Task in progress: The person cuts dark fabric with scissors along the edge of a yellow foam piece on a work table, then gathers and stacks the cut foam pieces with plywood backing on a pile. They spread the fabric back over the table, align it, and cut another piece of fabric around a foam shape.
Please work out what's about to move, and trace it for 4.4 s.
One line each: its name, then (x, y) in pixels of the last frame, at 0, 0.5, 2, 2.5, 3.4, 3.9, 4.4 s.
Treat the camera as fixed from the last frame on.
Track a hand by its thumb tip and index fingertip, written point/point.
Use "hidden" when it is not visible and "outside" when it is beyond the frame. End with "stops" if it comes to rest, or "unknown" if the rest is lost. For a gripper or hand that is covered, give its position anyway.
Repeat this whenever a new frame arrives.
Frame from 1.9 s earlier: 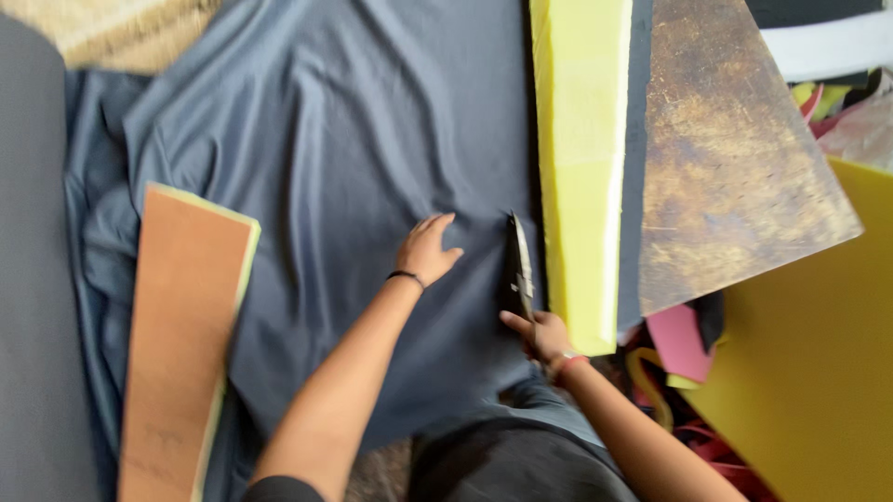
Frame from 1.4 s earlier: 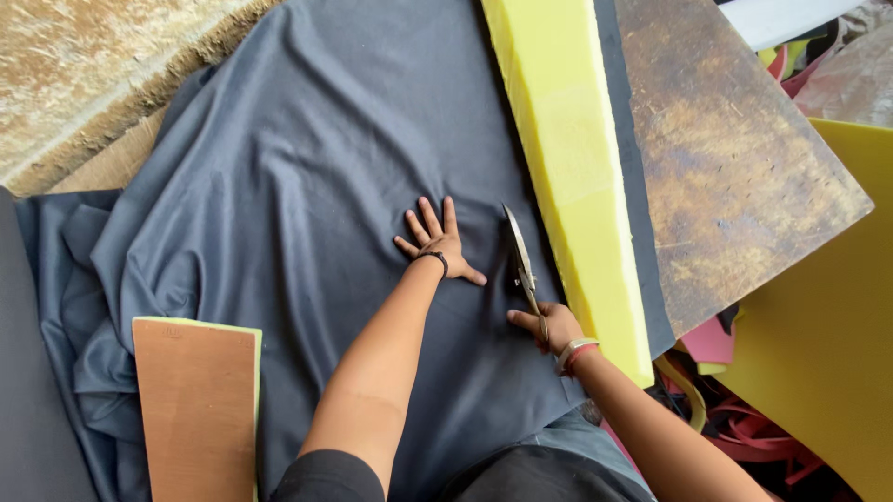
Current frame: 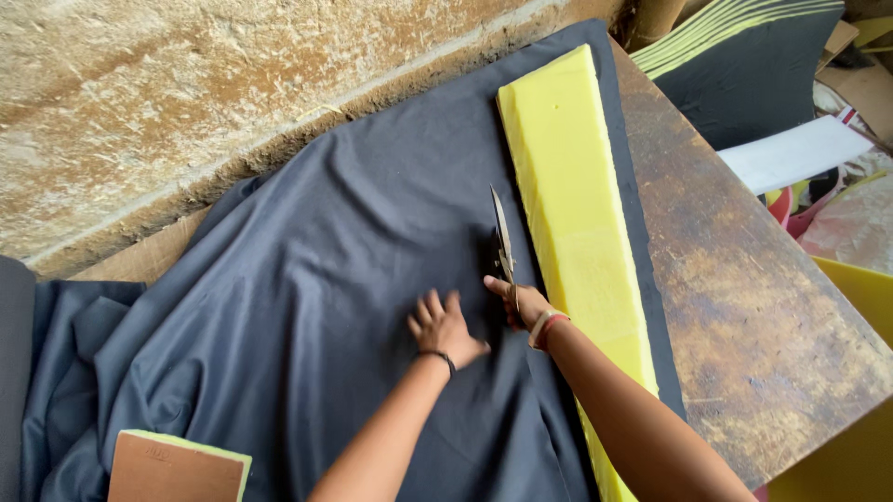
large metal scissors: (505, 259) (497, 224) (482, 155) (754, 484) outside outside (800, 155)
tapered yellow foam piece: (583, 244) (583, 244) (583, 244) (583, 244) (505, 254) (507, 272) (500, 250)
left hand: (489, 363)/(452, 284) (479, 342)/(441, 253) (471, 338)/(432, 247) (465, 339)/(436, 259) (626, 371)/(593, 327) (640, 322)/(602, 291) (600, 221)/(563, 197)
right hand: (488, 284)/(508, 307) (480, 242)/(499, 263) (473, 164)/(487, 192) outside outside outside (825, 187)/(835, 206)

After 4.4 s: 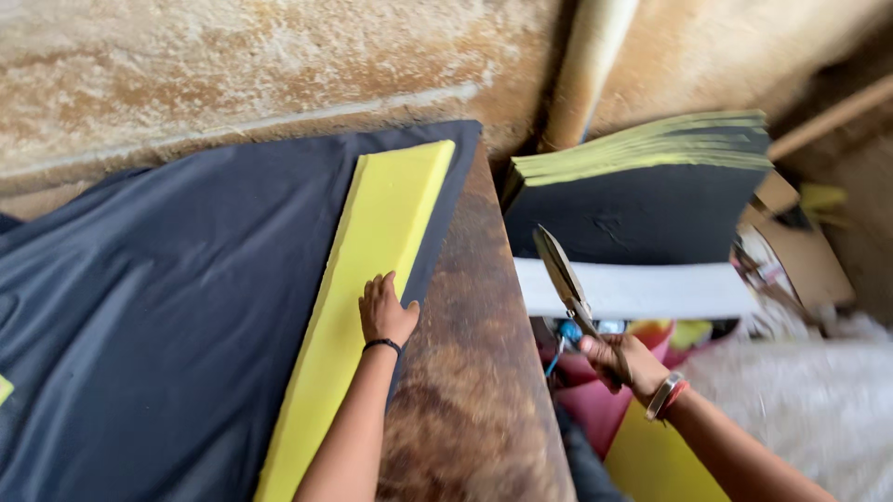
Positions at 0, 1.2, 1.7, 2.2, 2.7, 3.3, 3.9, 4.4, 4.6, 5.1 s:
large metal scissors: (576, 305) (492, 125) (456, 125) (429, 121) (390, 125) (364, 125) (436, 140) (474, 271) (467, 281) (453, 321)
tapered yellow foam piece: (356, 300) (339, 288) (342, 294) (341, 293) (333, 288) (330, 283) (327, 289) (333, 304) stops
left hand: (414, 304)/(391, 273) (436, 254)/(385, 214) (436, 253)/(385, 214) (437, 253)/(387, 214) (437, 251)/(388, 213) (437, 253)/(388, 214) (434, 245)/(383, 204) (438, 303)/(414, 281) (405, 380)/(399, 365) outside
right hand: (580, 341)/(594, 362) (521, 151)/(522, 148) (487, 147)/(498, 148) (457, 149)/(472, 142) (416, 152)/(429, 146) (387, 154)/(404, 144) (457, 187)/(471, 193) (492, 323)/(498, 318) (478, 334)/(477, 316) (364, 484)/(372, 454)

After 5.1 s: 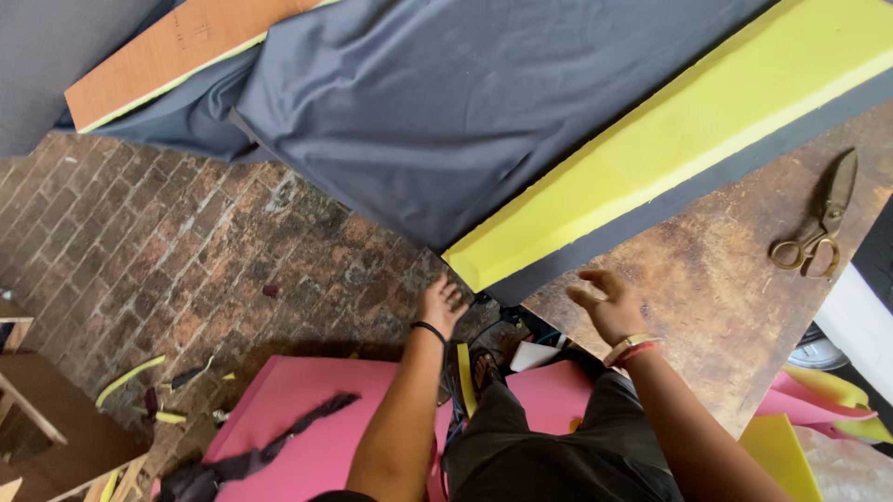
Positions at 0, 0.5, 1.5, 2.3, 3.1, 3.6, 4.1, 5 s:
tapered yellow foam piece: (684, 132) (686, 152) (658, 213) (569, 201) (569, 201) (569, 201) (569, 201) hidden
dark gray fabric strip: (705, 184) (589, 165) hidden (511, 96) (532, 207) (533, 212) (504, 216) (567, 218)
left hand: (442, 270)/(443, 271) (469, 276)/(473, 270) unknown
right hand: (573, 289)/(584, 274) (604, 203)/(606, 210) (595, 223)/(607, 242) (704, 106)/(661, 85) (708, 214)/(699, 210) (709, 234)/(727, 214) (866, 125)/(863, 126) (890, 266)/outside

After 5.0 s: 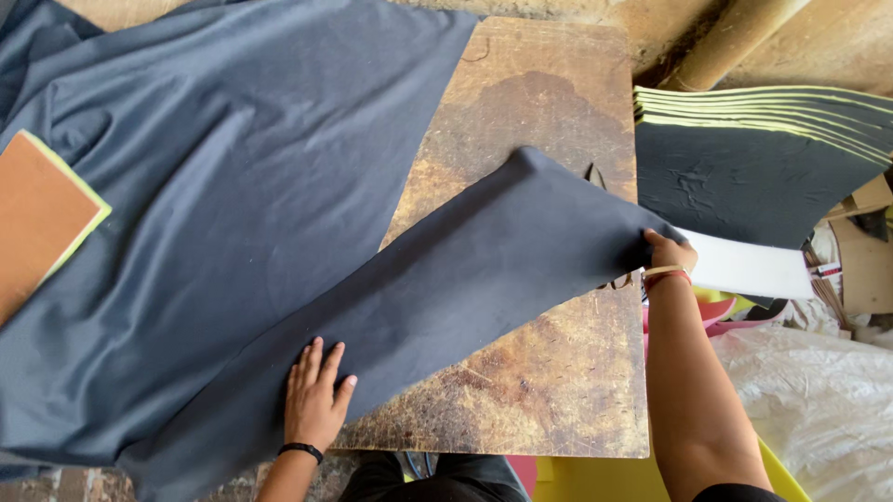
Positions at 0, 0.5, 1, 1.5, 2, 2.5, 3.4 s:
tapered yellow foam piece: hidden hidden hidden hidden hidden (393, 314) (64, 401)
dark gray fabric strip: (419, 300) (431, 283) (394, 310) (370, 337) (372, 338) (393, 313) (38, 419)
left hand: (351, 374)/(337, 342) (180, 440)/(196, 449) (32, 468)/(39, 459) (103, 490)/outside (105, 499)/outside (143, 443)/(145, 441) outside

